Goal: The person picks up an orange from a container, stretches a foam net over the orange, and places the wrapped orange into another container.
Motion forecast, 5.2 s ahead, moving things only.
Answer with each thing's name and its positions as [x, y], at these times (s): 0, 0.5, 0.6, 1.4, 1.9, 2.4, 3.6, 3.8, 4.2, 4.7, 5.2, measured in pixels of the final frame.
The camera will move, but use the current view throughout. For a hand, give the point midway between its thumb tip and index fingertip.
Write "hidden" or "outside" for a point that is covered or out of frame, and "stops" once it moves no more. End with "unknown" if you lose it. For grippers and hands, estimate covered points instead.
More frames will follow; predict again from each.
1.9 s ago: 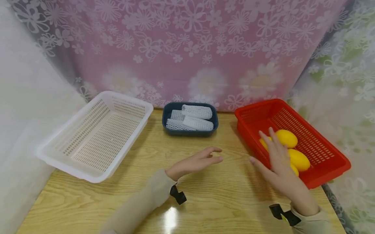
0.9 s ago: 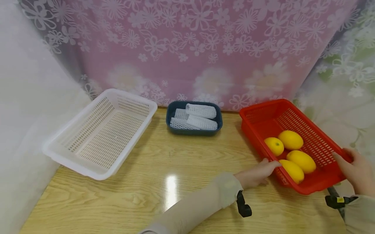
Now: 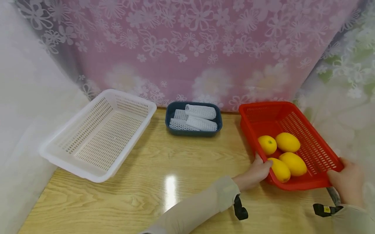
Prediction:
red plastic basket: [288, 144] [281, 140] stops
left hand: [270, 155] [261, 144] [261, 143] [248, 144] [205, 150] [118, 144] [55, 151] [57, 152] [64, 158] [69, 157] [72, 142]
right hand: [339, 164] [329, 165] [329, 165] [317, 145] [247, 136] [198, 133] [134, 137] [134, 135] [138, 130] [140, 127] [159, 123]

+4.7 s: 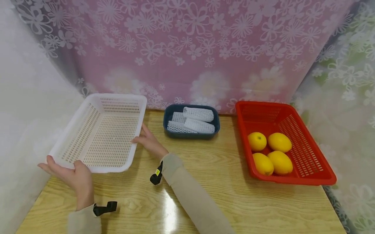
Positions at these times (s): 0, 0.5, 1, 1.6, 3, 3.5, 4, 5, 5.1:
yellow-orange citrus fruit: [262, 164] [262, 164] [262, 164] [262, 164] [261, 162] [261, 161] [268, 151] [213, 147] [207, 149]
left hand: [67, 159] [70, 144] [119, 130] [156, 141] [189, 168] stops
right hand: [138, 129] [157, 125] [196, 125] [223, 141] [260, 159] [259, 160] [267, 148] [215, 146] [209, 149]

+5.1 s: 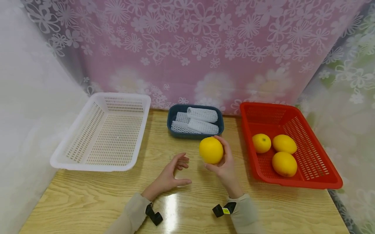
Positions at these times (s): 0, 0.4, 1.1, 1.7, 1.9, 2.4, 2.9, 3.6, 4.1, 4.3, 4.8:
yellow-orange citrus fruit: [211, 150] [196, 161] [191, 171] [188, 167] [189, 166] stops
left hand: [192, 166] [191, 166] [198, 170] [195, 165] stops
right hand: [213, 150] [199, 158] [191, 166] [196, 163] [197, 161] [198, 161] [201, 159] [210, 127] stops

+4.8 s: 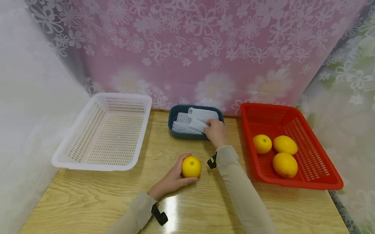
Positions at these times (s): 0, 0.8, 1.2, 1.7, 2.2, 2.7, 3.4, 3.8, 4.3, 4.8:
white foam net sleeve: [202, 127] [205, 116] [208, 116] [202, 131] [198, 140] [194, 159] [200, 172] [200, 174] [197, 183] [197, 183]
left hand: [198, 165] [198, 167] [198, 167] [198, 168] [198, 166] [192, 147] [196, 154] [195, 157] [194, 162] [191, 171]
right hand: [210, 126] [214, 116] [218, 117] [212, 136] [204, 148] [199, 161] [199, 158] [198, 156] [198, 164] [213, 167]

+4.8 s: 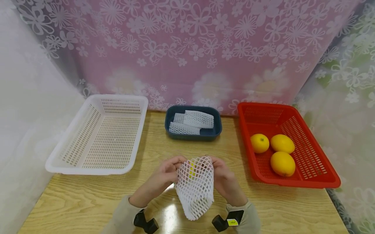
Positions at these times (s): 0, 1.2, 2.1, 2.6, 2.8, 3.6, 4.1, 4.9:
white foam net sleeve: [195, 186] [187, 173] stops
left hand: [189, 173] [185, 157] [184, 156] [185, 159] [184, 162] [185, 154] [195, 167] [195, 168]
right hand: [210, 168] [200, 162] [202, 155] [200, 159] stops

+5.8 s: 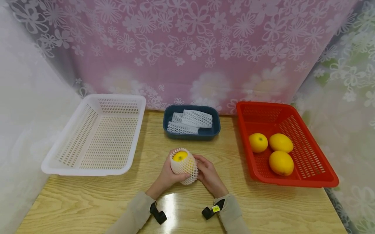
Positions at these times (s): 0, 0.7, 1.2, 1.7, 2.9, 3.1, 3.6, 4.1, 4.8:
white foam net sleeve: [184, 166] [182, 168] [183, 171] [184, 172] [186, 166] [186, 166] [187, 167] [188, 166] [190, 161]

